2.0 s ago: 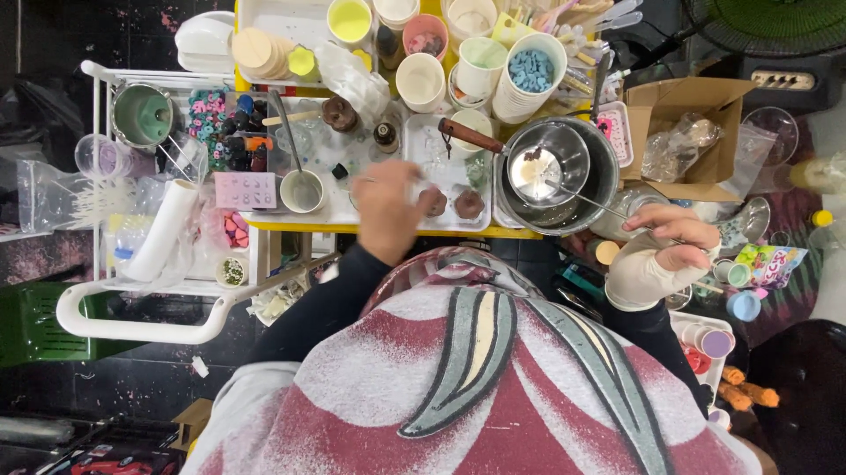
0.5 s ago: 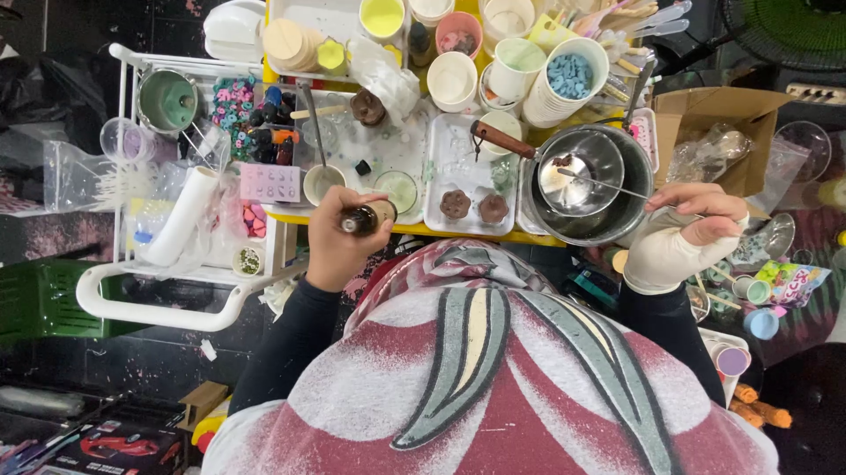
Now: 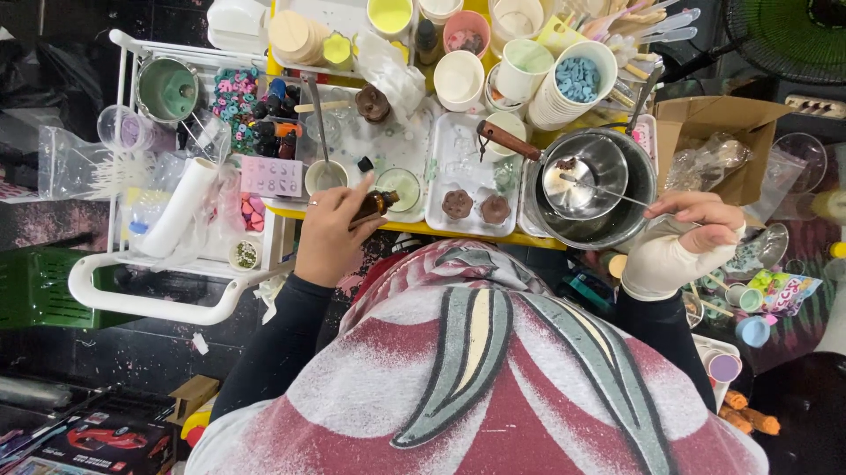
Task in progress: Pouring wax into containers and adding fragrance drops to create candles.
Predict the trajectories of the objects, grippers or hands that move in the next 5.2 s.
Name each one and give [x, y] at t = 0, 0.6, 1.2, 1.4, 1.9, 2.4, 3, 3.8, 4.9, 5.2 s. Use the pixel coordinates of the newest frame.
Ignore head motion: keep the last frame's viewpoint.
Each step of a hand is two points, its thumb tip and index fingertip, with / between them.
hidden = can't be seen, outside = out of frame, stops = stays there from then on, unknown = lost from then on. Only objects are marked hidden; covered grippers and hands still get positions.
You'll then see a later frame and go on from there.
amber glass dropper bottle: [373, 206] [384, 187] [391, 182] [391, 181] [388, 179] [383, 180] [382, 183] [366, 175] [319, 206] [323, 203]
thin metal stirring rod: [621, 197] [622, 198] [624, 203] [624, 203] [623, 204] [624, 200] [625, 196] [625, 193] [382, 205] [392, 206]
left hand: [382, 222]/[370, 178] [394, 185]/[372, 184] [402, 178]/[385, 180] [403, 176]/[386, 179] [402, 173]/[384, 173] [397, 173]/[377, 171] [394, 175]/[374, 175] [346, 161]/[343, 172] [311, 183]/[319, 198] [315, 181]/[321, 196]
right hand: [726, 239]/[688, 214] [720, 236]/[684, 216] [720, 238]/[683, 218] [722, 239]/[686, 218] [720, 240]/[685, 218] [720, 237]/[683, 215] [721, 232]/[683, 212] [751, 272]/[710, 225] [387, 214]/[400, 212] [396, 206]/[408, 206]

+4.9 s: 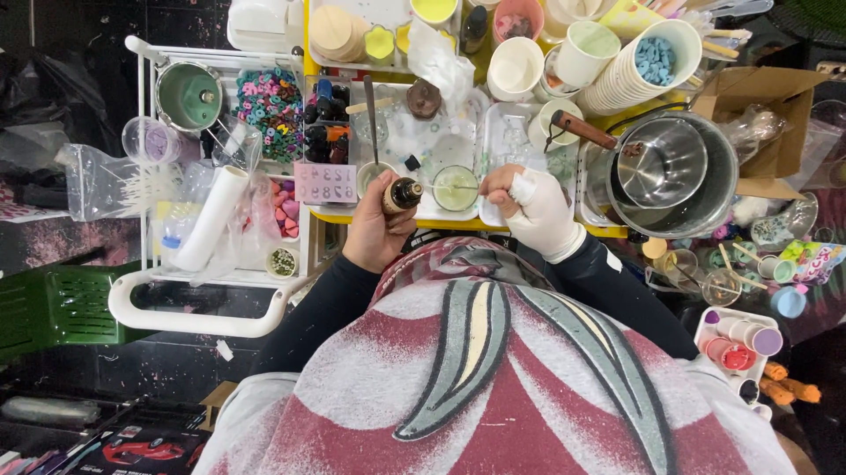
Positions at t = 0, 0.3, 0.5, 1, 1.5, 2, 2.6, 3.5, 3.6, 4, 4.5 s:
thin metal stirring rod: [477, 189] [485, 189] [484, 184] [481, 181] [481, 179] [476, 178] [465, 183] [479, 176] [476, 177] [479, 178] [493, 172]
right hand: [487, 197]/[493, 195] [493, 188]/[498, 189] [493, 184]/[496, 184] [484, 177]/[490, 178] [482, 176]/[487, 178] [485, 177]/[488, 179] [471, 182]/[476, 181] [480, 176]/[488, 174] [479, 179]/[484, 177] [480, 175]/[487, 175] [532, 164]/[518, 172]

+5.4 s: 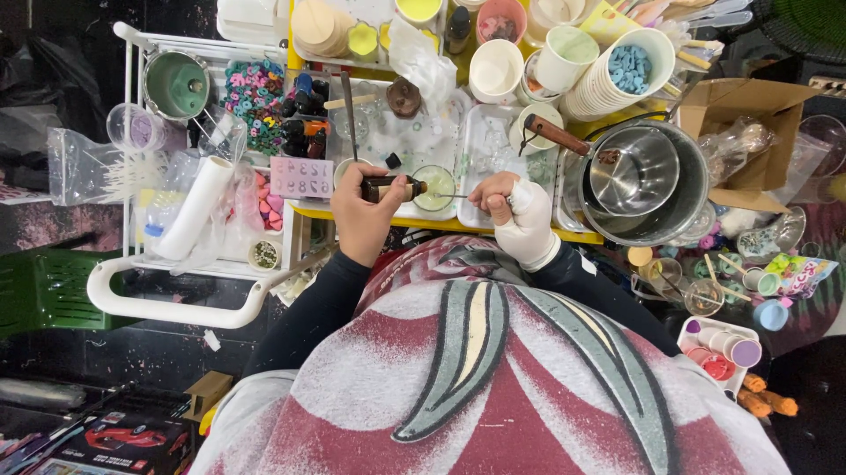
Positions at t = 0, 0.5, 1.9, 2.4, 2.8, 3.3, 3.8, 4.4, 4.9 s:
amber glass dropper bottle: [393, 189] [397, 191] [396, 193] [401, 192] [404, 187] [394, 185] [396, 183] [401, 172] [440, 145]
thin metal stirring rod: [464, 197] [465, 197] [448, 193] [452, 197] [448, 195] [445, 198] [442, 197] [473, 194] [680, 198]
left hand: [401, 177]/[384, 177] [409, 182]/[392, 179] [408, 183]/[390, 181] [415, 184]/[397, 179] [417, 178]/[399, 174] [391, 170]/[383, 173] [374, 167]/[379, 179] [387, 186]/[405, 171] [460, 166]/[451, 129]
right hand: [488, 197]/[485, 201] [487, 198]/[484, 202] [451, 202]/[461, 198] [463, 201]/[466, 201] [458, 203]/[465, 204] [447, 203]/[457, 200] [448, 206]/[456, 202] [515, 193]/[496, 195] [830, 230]/[753, 214]

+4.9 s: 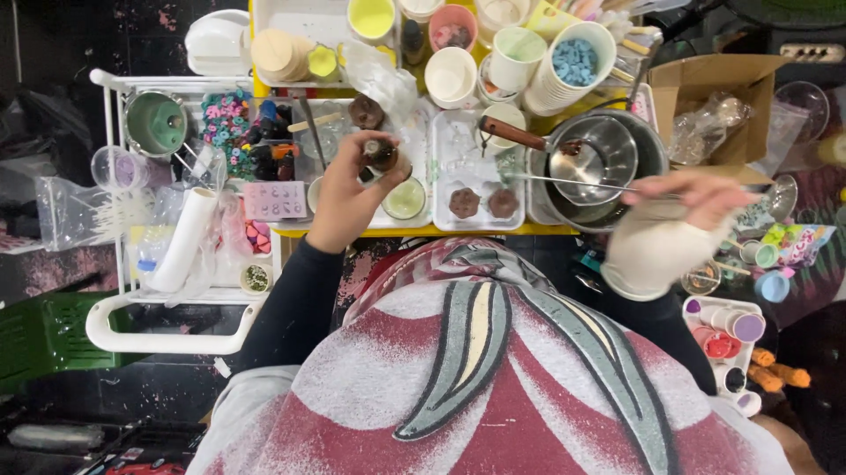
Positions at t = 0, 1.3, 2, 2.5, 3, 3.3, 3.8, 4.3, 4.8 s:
amber glass dropper bottle: [378, 157] [459, 143] stops
thin metal stirring rod: [615, 187] [629, 157] [638, 167] [666, 162] [723, 204] [675, 229] [607, 229] [620, 196] [642, 174]
brown flower-shaped wax piece: [464, 202] [464, 202] [463, 202] [502, 192] [556, 187] [540, 199] [518, 202] [531, 194] [548, 188]
left hand: [402, 175]/[389, 140] [457, 204]/[468, 170] [460, 216]/[463, 181] [523, 217]/[517, 165] [537, 165]/[566, 165] [526, 153]/[559, 181] [504, 155]/[533, 185] [526, 150]/[549, 177] [548, 145]/[564, 168]
right hand: [751, 207]/[682, 198] [703, 184]/[674, 178] [710, 187]/[676, 184] [778, 184]/[724, 175] outside outside/[754, 264] [757, 293]/[660, 275] [813, 199]/[687, 223] outside/[718, 183]

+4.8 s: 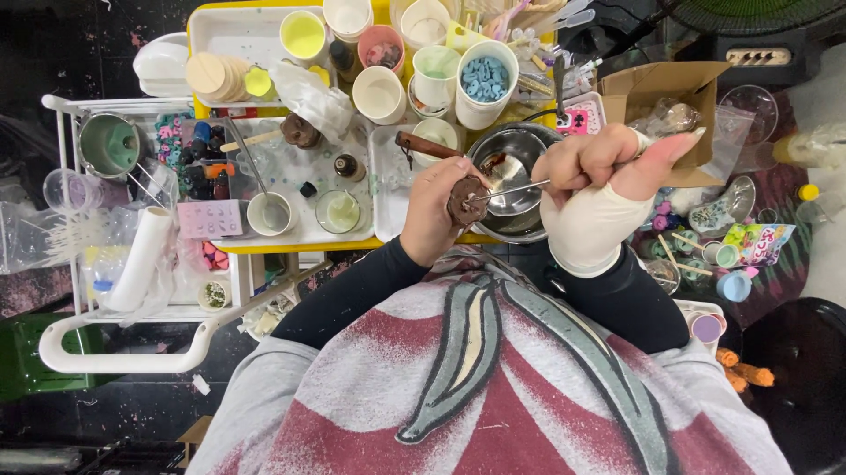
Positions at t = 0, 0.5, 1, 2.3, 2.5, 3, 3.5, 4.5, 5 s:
thin metal stirring rod: [529, 186] [565, 173] [552, 188] [563, 144] [563, 139] [560, 181] [544, 210] [600, 170] [597, 212]
brown flower-shaped wax piece: [468, 201] [490, 182] [494, 179] [494, 174] [494, 176] [496, 173] [501, 186] [493, 178] [500, 179]
left hand: [460, 160]/[478, 181] [527, 221]/[505, 154] [493, 191]/[492, 162] [494, 191]/[499, 156] [493, 191]/[499, 159] [490, 181]/[489, 158] [493, 187]/[495, 171] [491, 175]/[492, 162] [504, 176]/[510, 157]
right hand: [697, 148]/[601, 190] [736, 163]/[634, 186] [694, 203]/[612, 211] [723, 83]/[636, 140] [725, 72]/[641, 132] [703, 193]/[621, 207] [656, 268]/[586, 244] [779, 167]/[674, 188] [764, 286]/[660, 248]

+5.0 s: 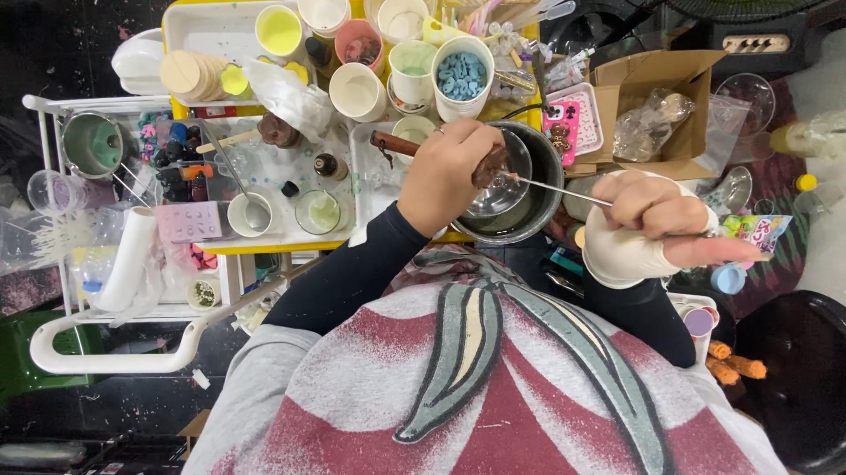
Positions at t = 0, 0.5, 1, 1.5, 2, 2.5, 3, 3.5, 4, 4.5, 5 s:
thin metal stirring rod: [586, 198] [552, 177] [551, 163] [553, 153] [560, 179] [529, 174] [527, 175] [542, 166] [528, 164] [526, 180] [559, 184]
brown flower-shaped wax piece: [488, 168] [491, 175] [487, 168] [475, 153] [474, 153] [471, 151] [475, 149] [488, 159] [467, 143] [476, 147] [500, 167]
left hand: [492, 165]/[497, 145] [497, 169]/[503, 154] [490, 161]/[496, 146] [481, 159]/[482, 129] [487, 161]/[482, 129] [480, 155]/[478, 130] [480, 147]/[479, 129] [492, 160]/[494, 133] [482, 152]/[475, 122] [485, 155]/[480, 126] [527, 192]/[527, 129]
right hand: [752, 268]/[649, 233] [701, 201]/[611, 197] [695, 166]/[607, 174] [708, 148]/[615, 166] [714, 222]/[609, 208] [689, 230]/[600, 213] [676, 228]/[594, 211] [742, 183]/[630, 186] [710, 215]/[615, 197] [677, 255]/[596, 227] [772, 221]/[659, 207]

